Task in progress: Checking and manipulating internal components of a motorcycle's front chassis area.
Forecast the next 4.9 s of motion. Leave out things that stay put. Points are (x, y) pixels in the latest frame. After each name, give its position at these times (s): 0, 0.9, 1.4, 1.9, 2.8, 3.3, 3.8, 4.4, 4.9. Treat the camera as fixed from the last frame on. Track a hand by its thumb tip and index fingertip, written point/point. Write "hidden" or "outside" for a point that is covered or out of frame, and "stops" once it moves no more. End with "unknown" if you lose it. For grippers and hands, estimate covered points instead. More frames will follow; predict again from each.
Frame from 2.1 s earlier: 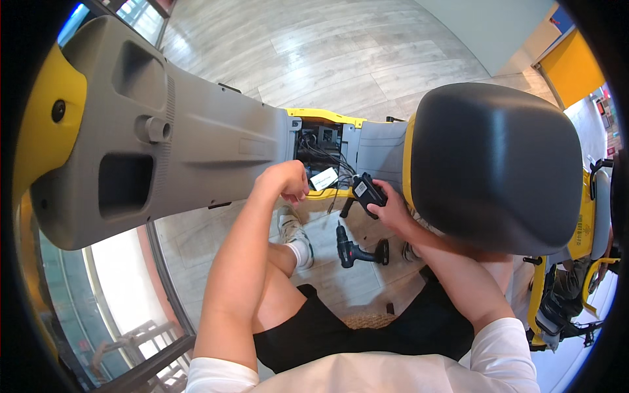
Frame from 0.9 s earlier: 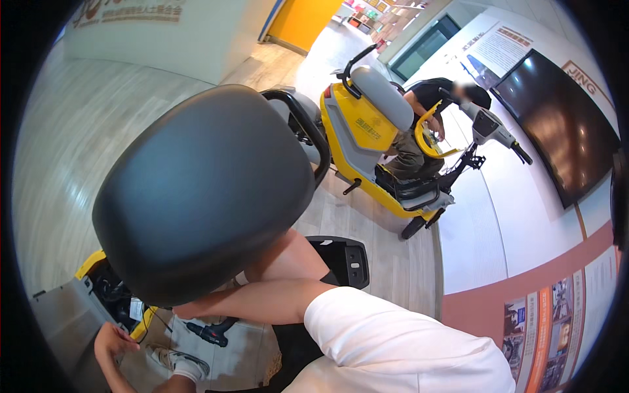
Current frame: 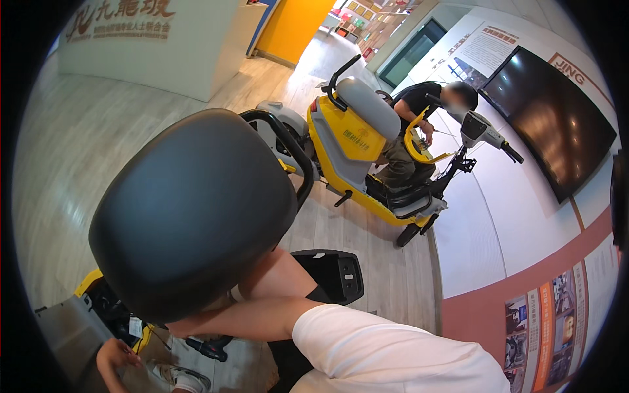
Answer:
small black wired module with white label: hidden hidden hidden hidden hidden (136, 321) (140, 315) (135, 310) (132, 306)
left hand: (135, 362)/(129, 361) (135, 365)/(133, 359) (135, 355)/(132, 354) (130, 350)/(128, 350) (130, 349)/(128, 348) (133, 341)/(125, 331) (158, 339)/(136, 318) (152, 313)/(143, 315) (138, 316)/(134, 322)
right hand: (163, 313)/(157, 304) (170, 323)/(151, 308) (169, 320)/(151, 304) (167, 322)/(151, 305) (171, 323)/(151, 302) (142, 328)/(147, 307) (180, 355)/(189, 355) (545, 241)/(532, 248) (518, 229)/(509, 236)

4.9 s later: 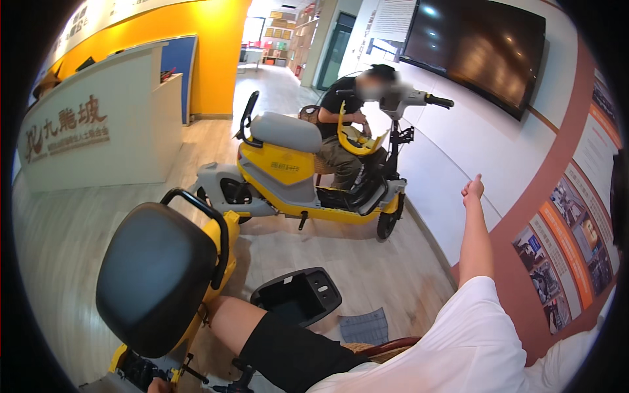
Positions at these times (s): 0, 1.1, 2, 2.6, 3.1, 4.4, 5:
right hand: (474, 170)/(468, 182) (295, 286)/(291, 277) (223, 321)/(221, 293) (223, 320)/(223, 293) (223, 320)/(223, 293) (234, 307)/(229, 286) (228, 318)/(225, 293)

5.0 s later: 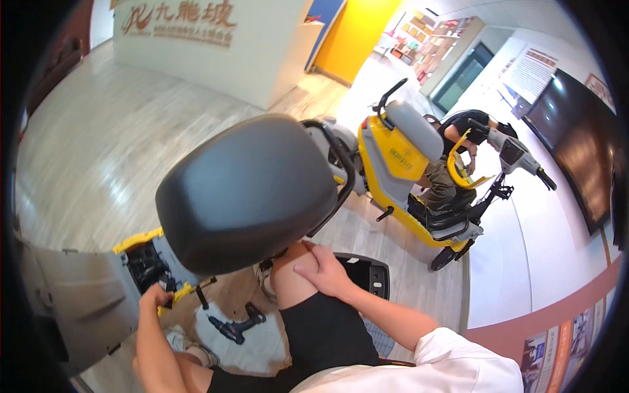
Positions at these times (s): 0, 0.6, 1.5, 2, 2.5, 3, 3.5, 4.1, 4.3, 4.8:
right hand: (296, 268)/(305, 243) (294, 269)/(304, 243) (294, 268)/(305, 242) (295, 268)/(305, 242) (302, 249)/(296, 248) (295, 269)/(291, 273) (299, 272)/(297, 274) (307, 271)/(307, 271) (313, 264)/(314, 264) (270, 280)/(286, 245)

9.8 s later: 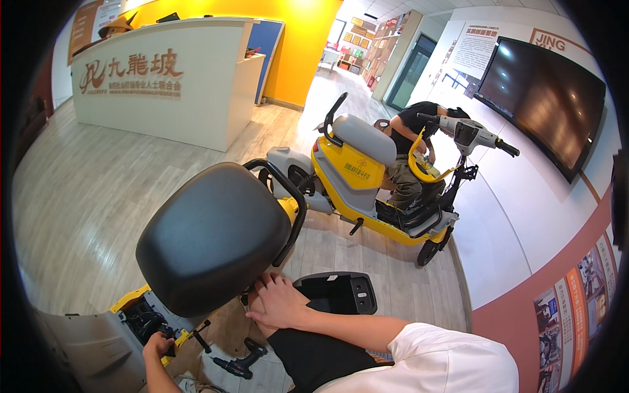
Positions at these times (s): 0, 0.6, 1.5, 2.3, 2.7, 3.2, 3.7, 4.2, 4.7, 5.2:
small black wired module with white label: (166, 332) (165, 333) hidden (171, 334) (171, 331) (169, 336) (167, 331) (164, 336) (160, 343) (164, 339)
left hand: (172, 343)/(164, 339) (172, 343)/(164, 340) (184, 337)/(175, 343) (179, 335)/(173, 336) (180, 331)/(172, 332) (171, 330)/(166, 331) (140, 311)/(140, 315) (145, 317)/(145, 321) (150, 329)/(152, 335) (159, 344)/(157, 347)
right hand: (250, 312)/(259, 281) (250, 312)/(259, 281) (261, 312)/(267, 305) (253, 318)/(264, 314) (255, 318)/(268, 314) (262, 309)/(277, 309) (261, 309)/(273, 308) (276, 296)/(284, 304) (271, 319)/(286, 318) (271, 320)/(287, 320)

